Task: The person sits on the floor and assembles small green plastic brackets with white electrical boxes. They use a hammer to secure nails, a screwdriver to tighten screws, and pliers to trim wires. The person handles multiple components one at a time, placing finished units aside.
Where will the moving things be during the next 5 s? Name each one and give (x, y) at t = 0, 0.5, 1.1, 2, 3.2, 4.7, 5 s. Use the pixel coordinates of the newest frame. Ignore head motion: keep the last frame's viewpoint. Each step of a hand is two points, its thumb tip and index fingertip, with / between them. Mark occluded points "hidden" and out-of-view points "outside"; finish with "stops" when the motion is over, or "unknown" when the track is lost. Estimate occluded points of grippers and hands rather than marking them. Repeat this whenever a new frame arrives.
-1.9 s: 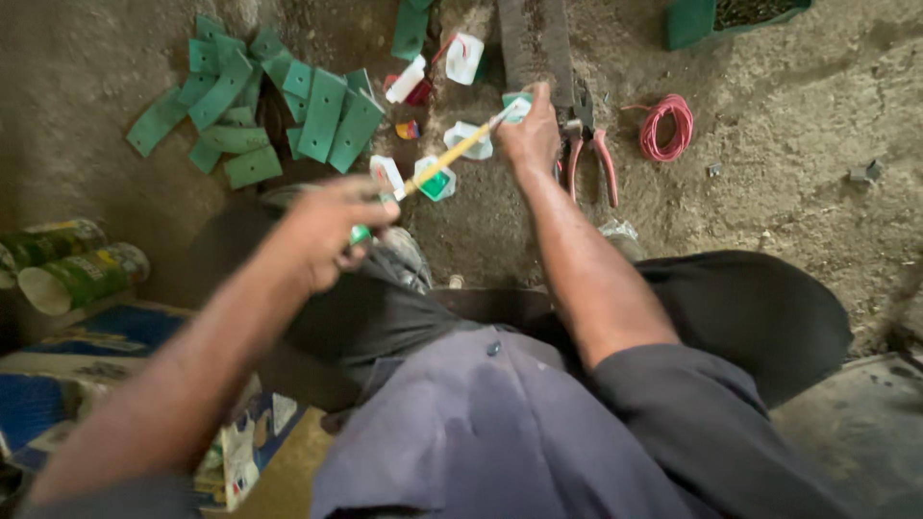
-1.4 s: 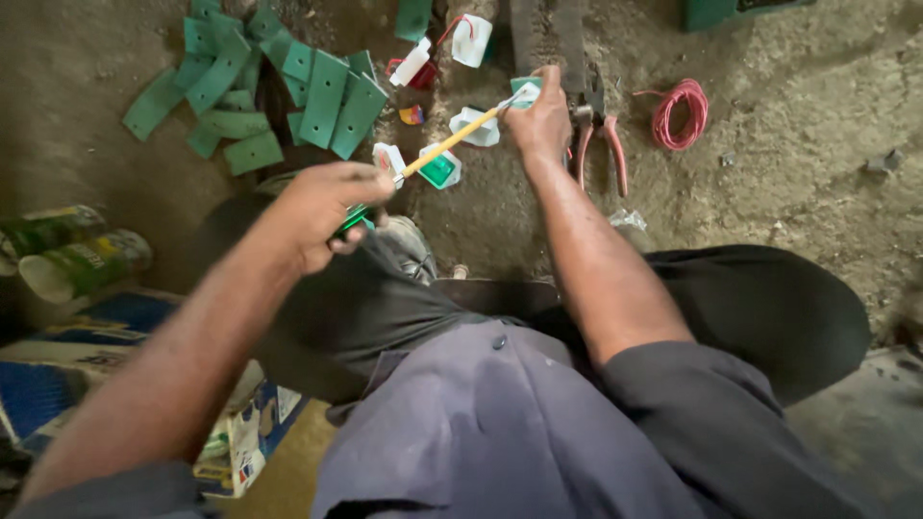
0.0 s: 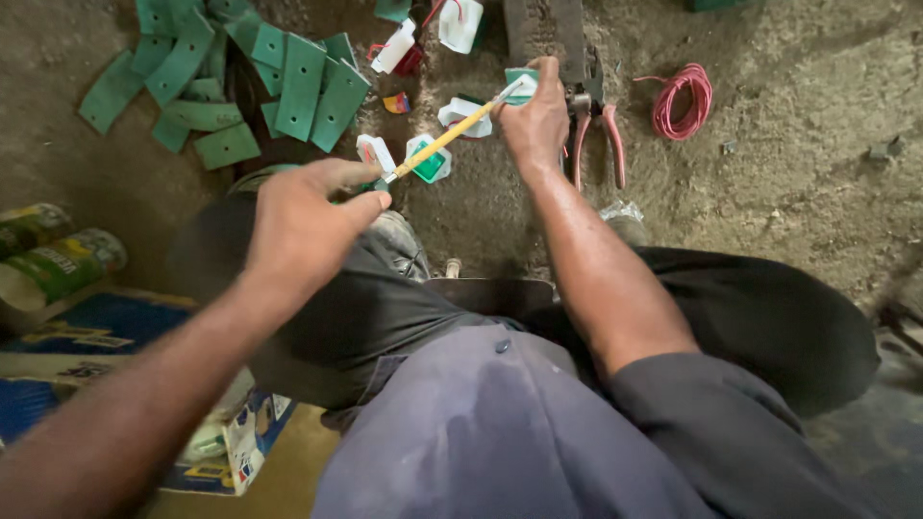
screwdriver with yellow shaft and green handle: (420, 157) (422, 165) (418, 168) (425, 135) (425, 133) (425, 163) (418, 133)
left hand: (373, 212)/(376, 180) (378, 196)/(374, 168) (382, 194)/(378, 169) (369, 200)/(369, 177) (373, 195)/(381, 174) (391, 192)/(385, 182) (373, 192)/(376, 168)

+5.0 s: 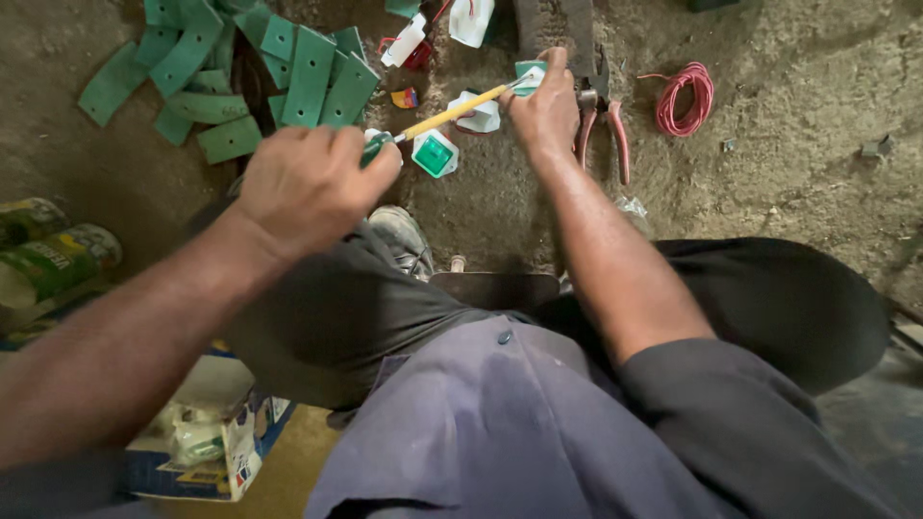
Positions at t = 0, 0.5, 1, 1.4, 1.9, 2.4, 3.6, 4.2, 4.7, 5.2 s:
screwdriver with yellow shaft and green handle: (424, 125) (422, 141) (422, 156) (432, 161) (435, 133) (440, 121) (369, 80) (312, 122) stops
green and white lamp mounted on a green bracket: (529, 78) (530, 75) (529, 77) (531, 77) (531, 72) (531, 67) (539, 98) (518, 118) (519, 50) (502, 27)
pliers with pink handles: (601, 112) (601, 112) (601, 112) (601, 112) (601, 112) (601, 112) (601, 112) (601, 112) (601, 112) (570, 110)
left hand: (378, 186)/(381, 162) (381, 189)/(380, 161) (389, 187)/(382, 167) (405, 192)/(398, 177) (412, 184)/(403, 171) (392, 171)/(385, 170) (381, 109)/(372, 99) (489, 126)/(502, 103) (504, 39)/(520, 18) (500, 44)/(509, 20)
right hand: (504, 92)/(545, 57) (507, 93)/(544, 59) (506, 91)/(541, 57) (512, 88)/(545, 55) (508, 84)/(545, 53) (506, 83)/(545, 51) (562, 58)/(536, 49) (551, 50)/(502, 62) (572, 13)/(531, 38) (545, 168)/(582, 143)

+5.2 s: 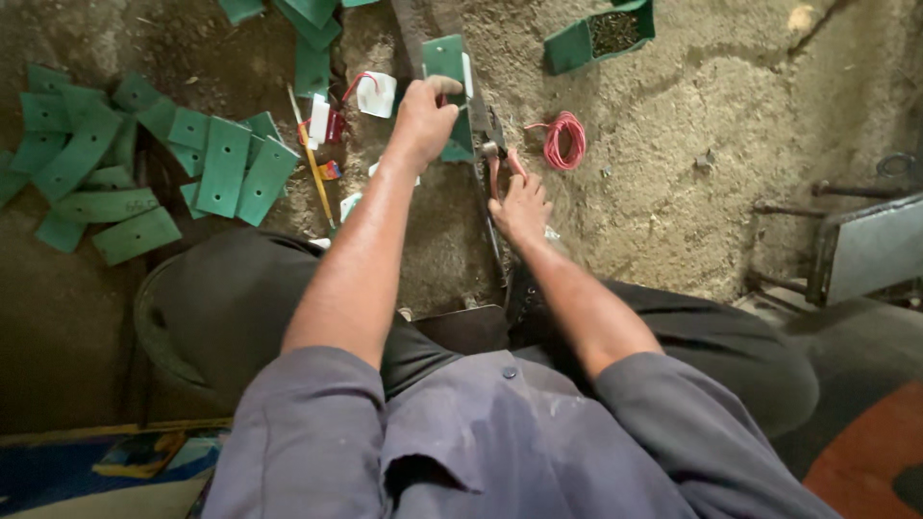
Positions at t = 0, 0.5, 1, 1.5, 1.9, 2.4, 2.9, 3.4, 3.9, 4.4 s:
green and white lamp mounted on a green bracket: (453, 95) (464, 104) (462, 92) (477, 91) (471, 102) (459, 95) (460, 98) (467, 97) (462, 103) (462, 109)
pliers with pink handles: (502, 156) (525, 166) (549, 144) (564, 130) (543, 120) (521, 97) (509, 92) (510, 94) (501, 103) (498, 119)
left hand: (453, 107)/(457, 89) (463, 108)/(457, 95) (461, 80)/(464, 71) (484, 98)/(476, 92) (476, 66)/(477, 64) (470, 54)/(477, 53) (473, 69)/(484, 68) (476, 65)/(484, 69) (461, 59)/(462, 74) (460, 56)/(457, 72)
right hand: (491, 205)/(516, 180) (518, 175)/(520, 172) (555, 142)/(530, 145) (536, 171)/(538, 150) (530, 173)/(542, 157) (548, 147)/(516, 94) (540, 139)/(519, 96) (541, 139)/(507, 87) (520, 144)/(507, 135) (512, 163)/(491, 141)

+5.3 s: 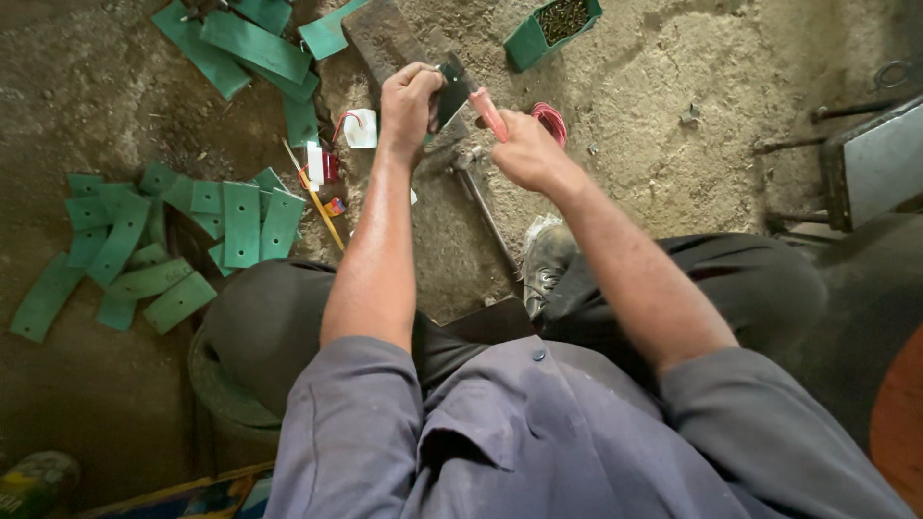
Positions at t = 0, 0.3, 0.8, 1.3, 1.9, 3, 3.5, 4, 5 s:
green and white lamp mounted on a green bracket: (450, 98) (438, 107) (440, 113) (446, 112) (442, 100) (439, 123) (443, 124) (442, 123) (441, 131)
pliers with pink handles: (485, 107) (488, 108) (491, 103) (485, 104) (499, 100) (483, 128) (478, 121) (478, 122) (463, 118)
left hand: (433, 77)/(438, 86) (435, 70)/(445, 77) (448, 80)/(450, 87) (439, 75)/(441, 90) (407, 64)/(408, 80) (434, 84)/(434, 83) (448, 96)/(448, 94) (446, 94)/(447, 92) (422, 86)/(426, 95)
right hand: (505, 144)/(484, 115) (514, 149)/(490, 104) (521, 129)/(501, 107) (510, 128)/(505, 128) (503, 139)/(497, 120) (485, 172)/(468, 151) (490, 168)/(471, 141) (501, 154)/(483, 128) (486, 154)/(467, 132)

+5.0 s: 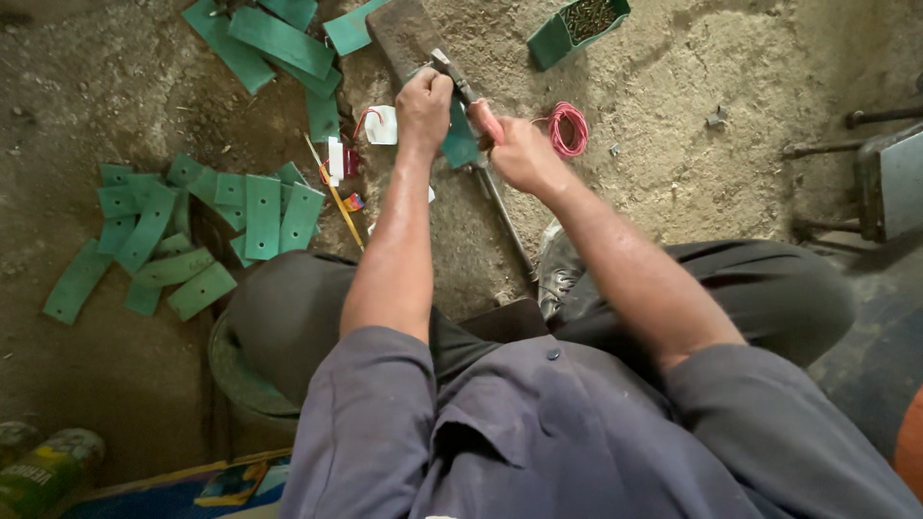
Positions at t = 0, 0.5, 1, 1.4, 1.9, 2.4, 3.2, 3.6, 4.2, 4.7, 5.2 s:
green and white lamp mounted on a green bracket: (457, 124) (455, 124) (479, 110) (519, 118) (603, 129) (578, 175) (568, 196) stops
pliers with pink handles: (480, 111) (478, 121) (535, 142) (499, 181) stops
white lamp box with green lens and red wire: (430, 193) (430, 193) (430, 193) (430, 193) (430, 193) (430, 193) (388, 186) (375, 179) (396, 180) (483, 106) (423, 197)
green plastic strip with holes: (300, 218) (300, 218) (300, 218) (300, 218) (300, 218) (300, 218) (300, 218) (300, 218) (300, 218) (288, 209) (356, 102)
left hand: (440, 77)/(444, 87) (433, 71)/(436, 91) (451, 74)/(452, 91) (478, 87)/(480, 102) (411, 88)/(404, 74) (220, 92)/(234, 100) (383, 188)/(373, 178) (378, 186)/(360, 189) (329, 191)/(323, 195) (280, 187)/(275, 189) (350, 91)/(327, 74)
right hand: (502, 148)/(483, 125) (503, 160)/(474, 130) (534, 173)/(532, 167) (513, 161)/(496, 143) (570, 155)/(614, 135) (577, 186)/(599, 179) (431, 189)/(419, 162) (390, 189)/(390, 160) (400, 141)/(397, 139) (457, 46)/(440, 50) (409, 121)/(395, 104)

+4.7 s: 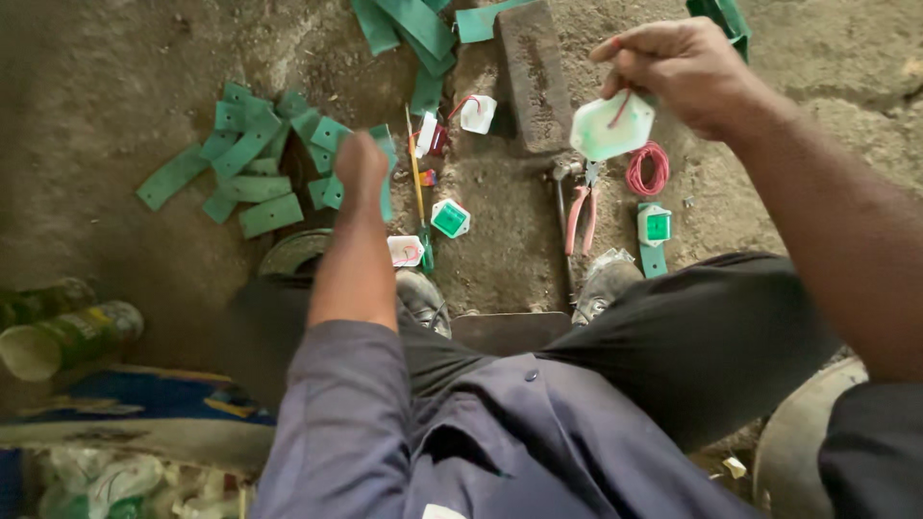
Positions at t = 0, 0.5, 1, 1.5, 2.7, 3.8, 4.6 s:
white lamp box with green lens and red wire: (611, 125) (529, 185) (547, 151) (567, 114) (548, 156) (585, 74) (604, 98)
green plastic strip with holes: (381, 161) (673, 93) (665, 57) (663, 47) (636, 147) (650, 72) (714, 149)
left hand: (377, 141)/(372, 142) (507, 69)/(494, 46) (560, 105)/(568, 77) (565, 81)/(559, 75) (574, 107)/(573, 93) (536, 53)/(549, 55) (532, 114)/(539, 74)
right hand: (612, 63)/(592, 63) (539, 115)/(530, 98) (585, 71)/(576, 73) (596, 55)/(575, 67) (583, 80)/(582, 80) (580, 139)/(628, 14) (590, 150)/(608, 52)

